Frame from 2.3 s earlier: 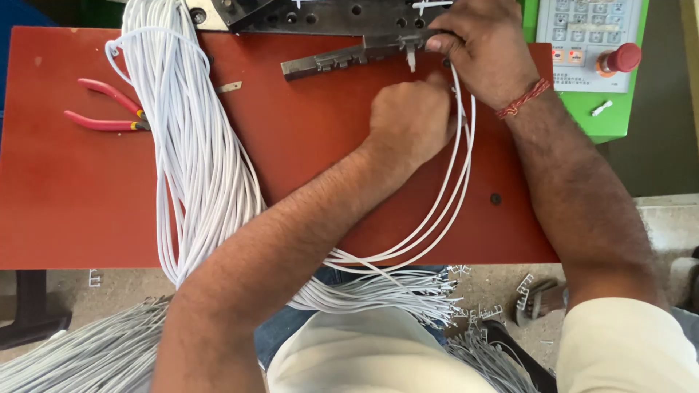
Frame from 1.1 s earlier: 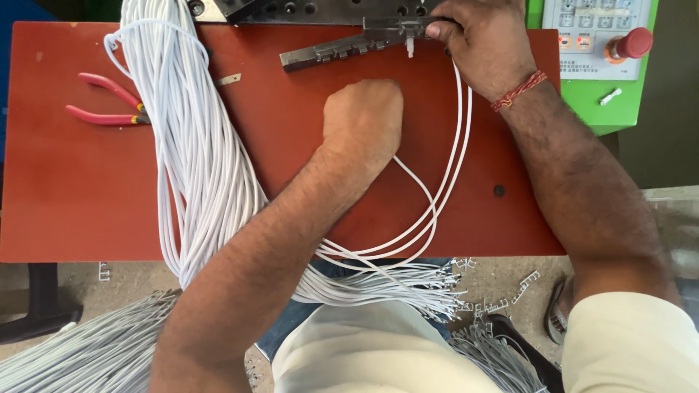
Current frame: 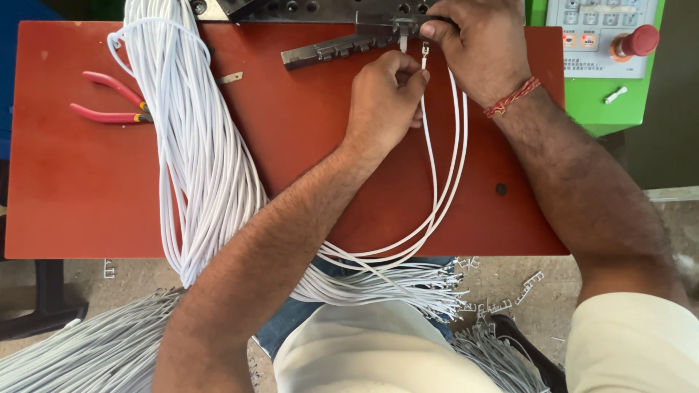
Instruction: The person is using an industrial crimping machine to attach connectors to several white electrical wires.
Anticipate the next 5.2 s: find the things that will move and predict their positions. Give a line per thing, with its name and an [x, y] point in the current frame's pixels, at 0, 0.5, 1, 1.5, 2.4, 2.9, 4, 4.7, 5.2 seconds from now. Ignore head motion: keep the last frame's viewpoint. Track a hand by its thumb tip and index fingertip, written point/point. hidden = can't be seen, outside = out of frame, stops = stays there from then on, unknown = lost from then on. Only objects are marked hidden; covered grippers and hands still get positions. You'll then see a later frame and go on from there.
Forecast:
set of three white cables: [448, 180] [449, 182] [450, 182] [450, 180] [452, 184] [456, 180] [389, 113] [394, 113] [396, 114]
metal jig bar with plastic stub: [396, 22] [396, 22] [397, 21] [397, 18] [407, 12] [423, 4] hidden hidden hidden
left hand: [424, 73]/[420, 77] [424, 68]/[419, 74] [425, 68]/[420, 74] [427, 63]/[416, 69] [426, 131]/[417, 126] [446, 124]/[441, 124] outside outside outside
right hand: [430, 27]/[437, 20] [431, 27]/[442, 16] [433, 27]/[448, 24] [430, 24]/[447, 23] [438, 21]/[453, 17] [454, 15]/[467, 14] unknown

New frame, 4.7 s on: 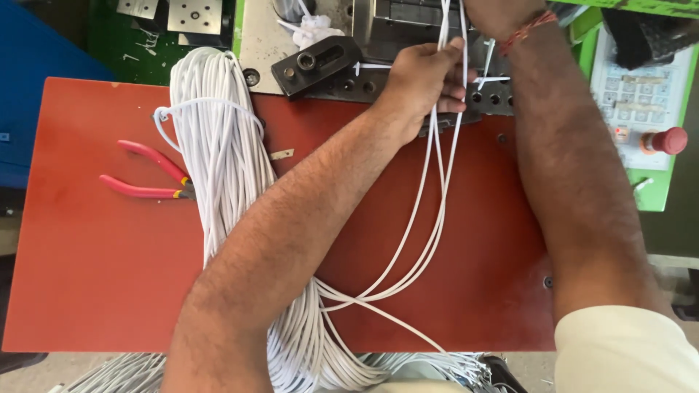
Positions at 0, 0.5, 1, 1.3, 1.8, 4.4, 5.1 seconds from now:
set of three white cables: [439, 169] [436, 166] [441, 164] [442, 161] [442, 169] [421, 170] [421, 182]
left hand: [459, 42]/[468, 65] [424, 39]/[428, 57] [434, 37]/[423, 33] [426, 32]/[427, 37] [426, 26]/[434, 39] [437, 45]/[439, 24] [412, 369]/[436, 335]

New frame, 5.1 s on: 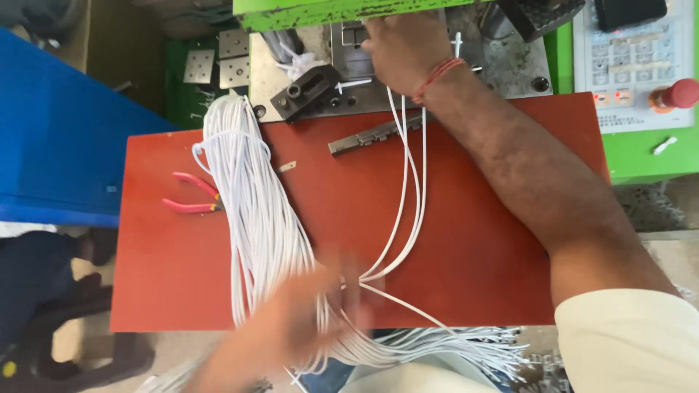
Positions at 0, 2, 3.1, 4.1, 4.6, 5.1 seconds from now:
set of three white cables: [413, 180] [412, 221] stops
bunch of white cables with metal terminals: hidden hidden [379, 303] [381, 318] [424, 294] [480, 263]
right hand: [362, 49]/[370, 28] [499, 278]/[519, 256] [380, 343]/[373, 329] [384, 358]/[382, 349] unknown

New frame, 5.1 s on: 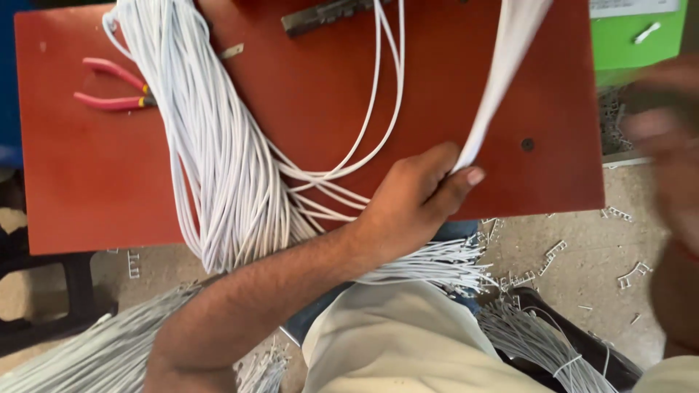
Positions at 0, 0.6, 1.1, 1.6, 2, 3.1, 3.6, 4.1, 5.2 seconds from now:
bunch of white cables with metal terminals: [464, 158] [468, 154] [463, 164] [483, 179] [484, 194] [465, 204] [479, 196] [474, 176] [474, 190]
left hand: [482, 186]/[461, 193] outside outside [406, 16]/outside [407, 31]/outside [393, 39]/outside [400, 80]/outside outside outside

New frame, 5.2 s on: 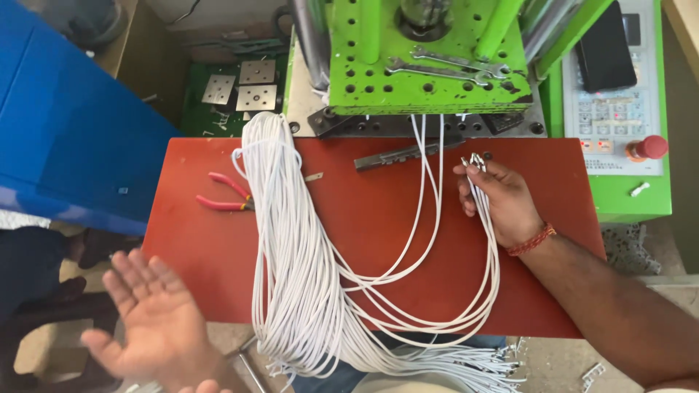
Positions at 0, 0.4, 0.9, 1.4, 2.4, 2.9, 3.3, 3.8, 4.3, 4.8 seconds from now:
bunch of white cables with metal terminals: [489, 284] [489, 288] [464, 299] [486, 274] [488, 289] [486, 293] [490, 293] [487, 286] [485, 300] [489, 289]
handful of white plastic pellets: hidden [187, 379] [186, 336] [207, 319] outside outside outside hidden hidden hidden
left hand: [80, 331]/[114, 275] [119, 328]/[139, 286] [90, 361]/[178, 307] [110, 325]/[138, 268] outside unknown
right hand: [474, 168]/[460, 172] [492, 161]/[479, 162] [445, 197]/[437, 213] [468, 182]/[470, 201] [472, 185]/[466, 201] [470, 182]/[460, 193] [472, 184]/[460, 194] [473, 180]/[461, 190] [469, 183]/[461, 181] [474, 180]/[481, 169]

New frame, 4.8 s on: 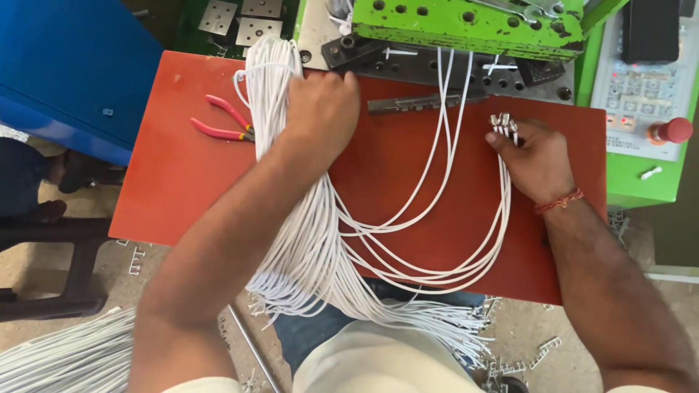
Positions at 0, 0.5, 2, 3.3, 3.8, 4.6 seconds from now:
bunch of white cables with metal terminals: [488, 251] [493, 241] [493, 265] [495, 250] stops
notched metal jig bar: [424, 103] [434, 101] [496, 118] [486, 123] [475, 118] [471, 119]
handful of translucent plastic pellets: hidden hidden hidden outside outside [196, 308]
left hand: [347, 106]/[344, 96] [383, 108]/[384, 111] [445, 148]/[432, 132] [412, 200]/[417, 177] [192, 379]/[187, 344] [108, 291]/[141, 234]
right hand: [491, 136]/[500, 125] [489, 135]/[495, 120] [475, 151]/[480, 141] [472, 149]/[480, 141] [469, 142]/[476, 133] [467, 140]/[473, 137]

